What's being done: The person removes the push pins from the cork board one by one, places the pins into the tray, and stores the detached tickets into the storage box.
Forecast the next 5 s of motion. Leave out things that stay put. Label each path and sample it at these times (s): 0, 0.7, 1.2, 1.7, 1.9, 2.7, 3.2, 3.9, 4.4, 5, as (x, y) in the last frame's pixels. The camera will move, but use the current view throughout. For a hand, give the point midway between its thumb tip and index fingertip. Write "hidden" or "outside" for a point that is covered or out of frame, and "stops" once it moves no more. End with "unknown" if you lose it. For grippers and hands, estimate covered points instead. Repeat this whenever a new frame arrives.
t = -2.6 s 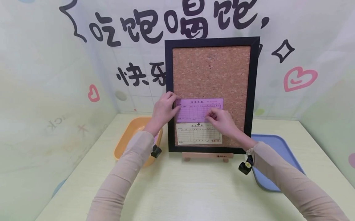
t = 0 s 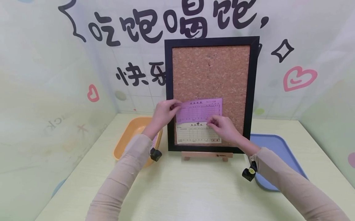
purple paper ticket: (199, 110) (193, 112) (185, 116) (168, 120) (161, 121) (145, 129) (140, 134) (146, 139) (148, 140) (148, 142)
small dark push pin: hidden (216, 132) (225, 142) (234, 151) (238, 154) (255, 164) (257, 166) (255, 169) (260, 170) (261, 172)
left hand: (177, 105) (169, 109) (160, 114) (143, 120) (136, 123) (121, 133) (118, 139) (128, 143) (134, 148) (135, 150)
right hand: (203, 125) (212, 133) (220, 142) (229, 151) (234, 154) (251, 163) (252, 165) (251, 167) (255, 169) (256, 170)

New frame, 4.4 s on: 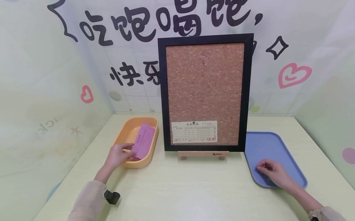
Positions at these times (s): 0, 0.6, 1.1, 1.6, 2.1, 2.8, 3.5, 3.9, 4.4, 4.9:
left hand: (130, 149) (130, 151) (129, 150) (126, 150) (138, 145) (160, 134) (166, 130) stops
right hand: (251, 167) (253, 168) (252, 169) (253, 168) (252, 165) (236, 158) (208, 142) (198, 136) (192, 127) (190, 124)

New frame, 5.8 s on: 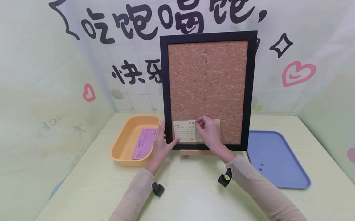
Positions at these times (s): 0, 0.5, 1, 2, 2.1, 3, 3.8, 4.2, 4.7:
small dark push pin: (196, 122) (196, 121) (196, 122) (201, 126) (201, 126) hidden hidden hidden hidden
left hand: (167, 128) (167, 129) (167, 129) (167, 129) (167, 129) (167, 129) (164, 123) (169, 123) (172, 123)
right hand: (192, 122) (192, 123) (192, 122) (196, 127) (197, 128) (203, 133) stops

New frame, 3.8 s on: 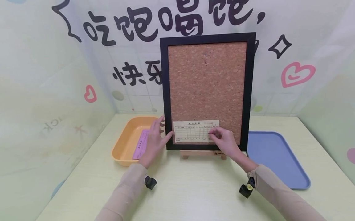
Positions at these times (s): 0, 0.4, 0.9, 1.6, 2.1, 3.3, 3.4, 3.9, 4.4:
cream paper ticket: (196, 131) (196, 131) (197, 131) (197, 132) (197, 132) (178, 129) (173, 129) (152, 131) (136, 134)
small dark push pin: hidden hidden hidden hidden hidden (223, 142) (227, 144) (242, 145) (254, 150)
left hand: (164, 124) (168, 123) (172, 123) (173, 127) (175, 129) (151, 128) (147, 129) (127, 133) (114, 137)
right hand: (204, 134) (203, 135) (203, 136) (203, 136) (203, 136) (220, 143) (222, 143) (238, 146) (248, 150)

